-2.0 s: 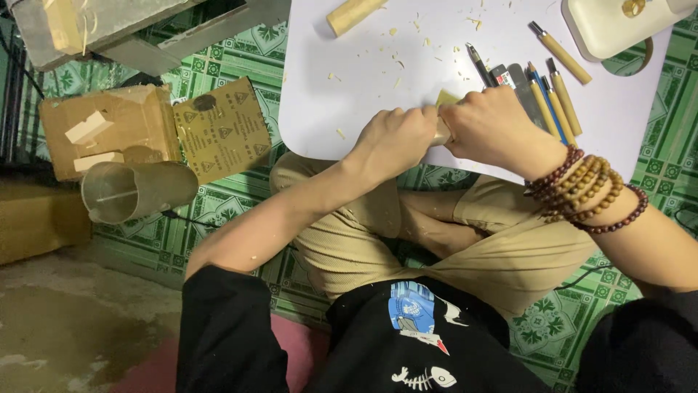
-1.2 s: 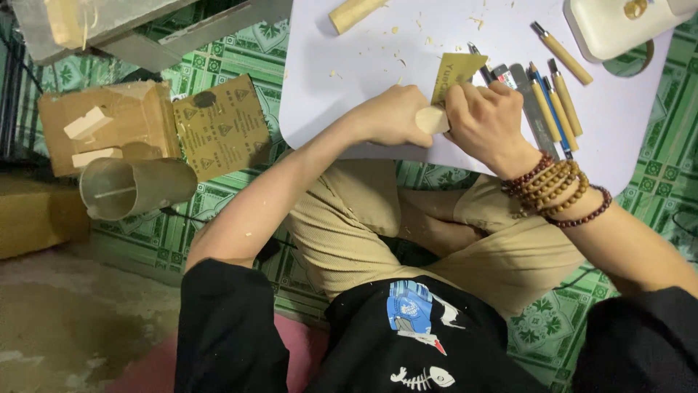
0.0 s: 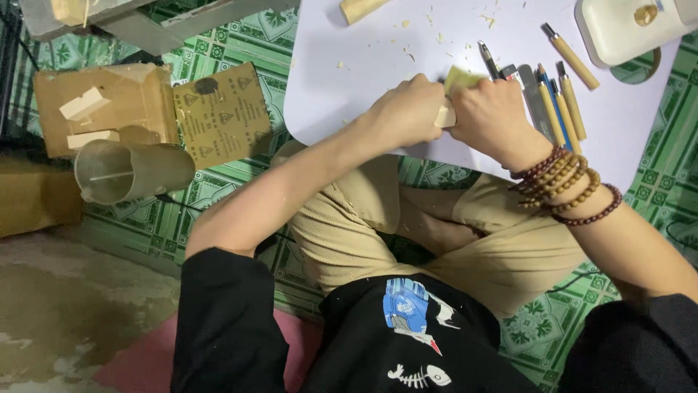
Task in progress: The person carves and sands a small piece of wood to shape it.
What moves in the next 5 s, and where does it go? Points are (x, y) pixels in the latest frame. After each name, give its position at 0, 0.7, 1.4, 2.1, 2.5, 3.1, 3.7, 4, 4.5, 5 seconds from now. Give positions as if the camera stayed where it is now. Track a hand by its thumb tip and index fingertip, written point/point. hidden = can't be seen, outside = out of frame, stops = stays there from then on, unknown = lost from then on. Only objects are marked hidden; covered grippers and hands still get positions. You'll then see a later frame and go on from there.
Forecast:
pale wooden block: (444, 116) (444, 97) (456, 110) (452, 99) (452, 101) (456, 90) (462, 102) (465, 100) (458, 103) (450, 96)
gray sandpaper piece with yellow backing: (460, 81) (452, 65) (453, 62) (454, 58) (456, 81) (453, 48) (461, 56) (466, 61) (475, 70) (479, 88)
left hand: (433, 135)/(433, 117) (434, 114)/(430, 99) (444, 99)/(441, 111) (448, 128)/(438, 128) (432, 109)/(432, 97) (450, 112)/(451, 93) (444, 105)/(442, 99) (433, 89)/(440, 99) (455, 124)/(447, 97) (477, 102)/(441, 109)
right hand: (459, 123)/(464, 113) (458, 106)/(470, 97) (452, 135)/(462, 127) (480, 82)/(483, 94) (454, 105)/(473, 106) (474, 75)/(485, 84) (481, 100)/(486, 107) (466, 118)/(486, 117) (458, 127)/(484, 30) (466, 141)/(464, 49)

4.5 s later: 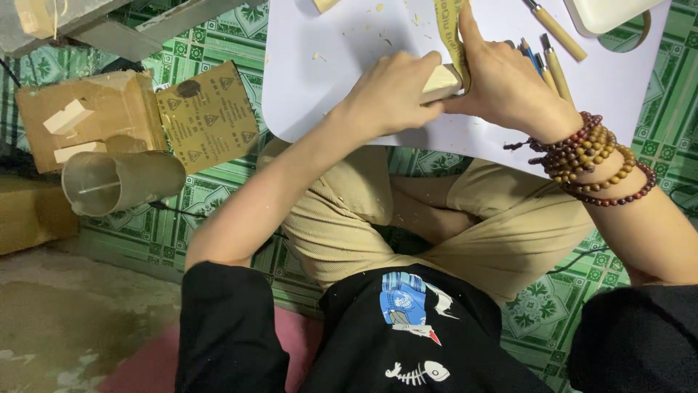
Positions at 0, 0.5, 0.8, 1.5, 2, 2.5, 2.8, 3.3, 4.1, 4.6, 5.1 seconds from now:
pale wooden block: (438, 83) (428, 76) (429, 84) (426, 91) (426, 90) (427, 85) (432, 81) (413, 91) (406, 95) (409, 98) (409, 110)
gray sandpaper piece with yellow backing: (453, 46) (456, 64) (460, 83) (458, 93) (448, 92) (450, 100) (456, 93) (458, 80) (459, 71) (467, 71) (462, 84)
left hand: (438, 105)/(428, 77) (455, 80)/(420, 91) (452, 98)/(416, 100) (442, 103)/(426, 89) (434, 93)/(420, 94) (441, 102)/(432, 102) (455, 93)/(426, 102) (462, 68)/(430, 92) (446, 52)/(428, 92) (456, 43)/(447, 72) (459, 68)/(437, 83)
right hand: (441, 108)/(459, 3) (448, 121)/(439, 24) (455, 117)/(455, 87) (442, 113)/(466, 91) (430, 80)/(463, 78) (440, 108)/(453, 79) (454, 104)/(467, 89) (447, 116)/(442, 96) (470, 79)/(466, 91) (480, 78)/(478, 91) (476, 89)/(471, 101)

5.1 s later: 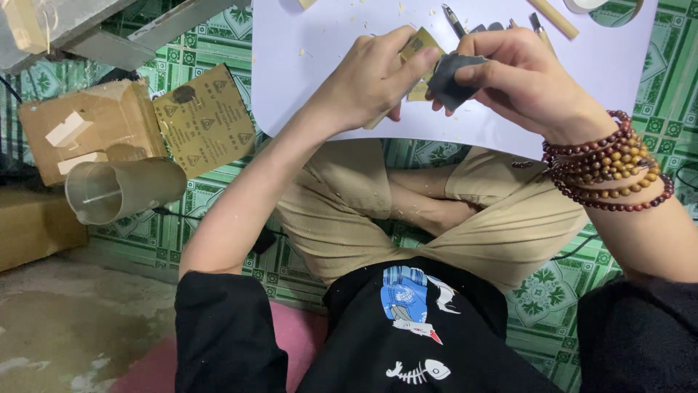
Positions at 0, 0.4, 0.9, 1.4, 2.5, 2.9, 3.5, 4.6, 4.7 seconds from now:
pale wooden block: (390, 100) (396, 89) (402, 80) (408, 79) (411, 97) (421, 111) (417, 104) (409, 93) (407, 92)
gray sandpaper piece with yellow backing: (442, 70) (437, 67) (443, 59) (441, 45) (439, 99) (439, 112) (430, 101) hidden hidden
left hand: (435, 54)/(417, 71) (439, 53)/(420, 66) (429, 59)/(430, 62) (426, 51)/(413, 82) (419, 108)/(400, 106) (399, 129)/(404, 95) (400, 119)/(399, 98) (404, 119)/(385, 105) (401, 117)/(386, 116)
right hand: (456, 75)/(453, 87) (449, 71)/(442, 86) (456, 53)/(450, 69) (466, 69)/(434, 68) (442, 74)/(446, 95) (427, 118)/(449, 101) (435, 108)/(445, 94) (443, 78)/(439, 86) (441, 74)/(436, 87)

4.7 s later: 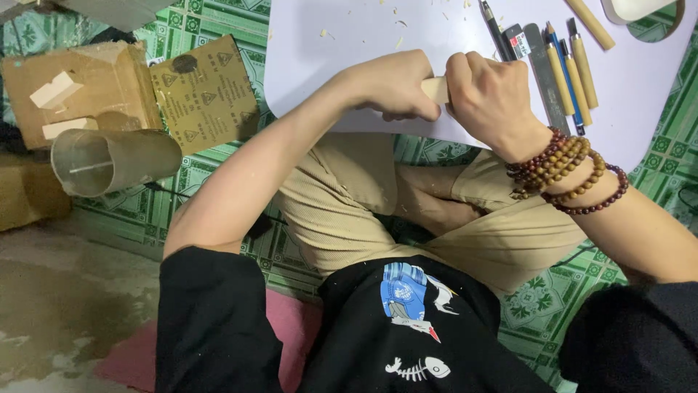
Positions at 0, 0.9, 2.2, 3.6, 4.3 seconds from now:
pale wooden block: (435, 90) (450, 83) (447, 83) (454, 70) (436, 46)
left hand: (427, 116)/(412, 113) (427, 66)/(425, 82) (419, 72)/(421, 87) (432, 55)/(429, 66) (433, 66)/(419, 54)
right hand: (472, 74)/(464, 86) (449, 93)/(467, 98) (446, 91)/(473, 87) (444, 97)/(470, 95) (463, 45)/(471, 39)

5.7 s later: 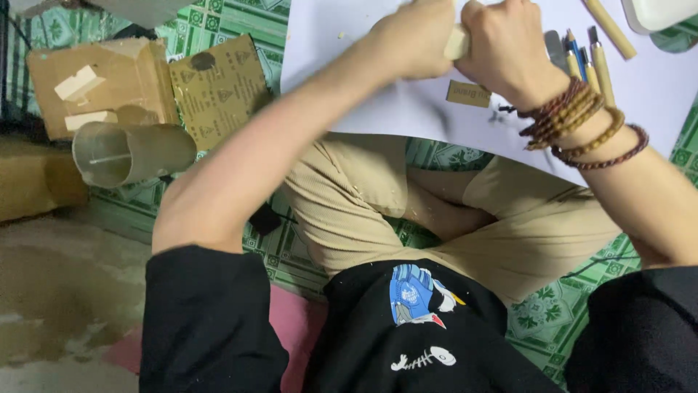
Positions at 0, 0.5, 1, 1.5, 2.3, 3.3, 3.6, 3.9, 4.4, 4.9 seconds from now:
pale wooden block: (455, 43) (452, 48) (449, 54) (450, 58) (418, 64) (416, 86) (424, 85) (433, 55) (366, 91) (445, 99)
gray sandpaper piece with yellow backing: hidden hidden hidden hidden (497, 2) outside outside outside outside (504, 42)
left hand: (440, 56)/(444, 38) (441, 48)/(448, 59) (440, 76)/(427, 74) (437, 84)/(424, 87) (423, 85)/(419, 51) (422, 95)/(413, 70) (443, 109)/(427, 83) (472, 59)/(465, 54) (390, 95)/(377, 89) (455, 115)/(445, 79)
right hand: (468, 46)/(483, 39) (461, 81)/(494, 67) (475, 43)/(484, 44) (477, 38)/(480, 51) (475, 24)/(502, 12) (668, 59)/(562, 8) (623, 66)/(547, 20) (545, 96)/(451, 73) outside (520, 27)/(526, 30)

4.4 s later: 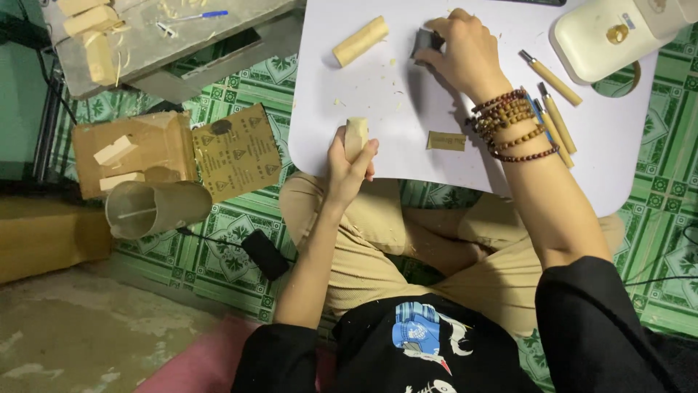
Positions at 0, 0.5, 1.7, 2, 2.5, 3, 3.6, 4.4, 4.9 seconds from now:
pale wooden block: (356, 140) (424, 142) (283, 133) (307, 141) (329, 169) (441, 173) (459, 197) (434, 168) (433, 153)
gray sandpaper piece with yellow backing: (428, 44) (463, 96) (331, 120) (273, 188) stops
small yellow sandpaper strip: (445, 141) (445, 141) (312, 130) hidden hidden hidden hidden hidden hidden
left hand: (375, 142)/(365, 137) (434, 155)/(421, 127) (301, 137)/(285, 129) (324, 141)/(311, 144) (324, 162)/(339, 165) (437, 164)/(444, 157) (461, 215)/(464, 183) (448, 178)/(443, 156) (429, 140)/(440, 134)
right hand: (417, 54)/(428, 24) (476, 84)/(481, 86) (348, 111)/(343, 124) (340, 102)/(331, 90) (577, 135)/(581, 124) (543, 142)/(548, 134) (558, 130)/(559, 122) (565, 124)/(566, 113) (558, 140)/(567, 128)

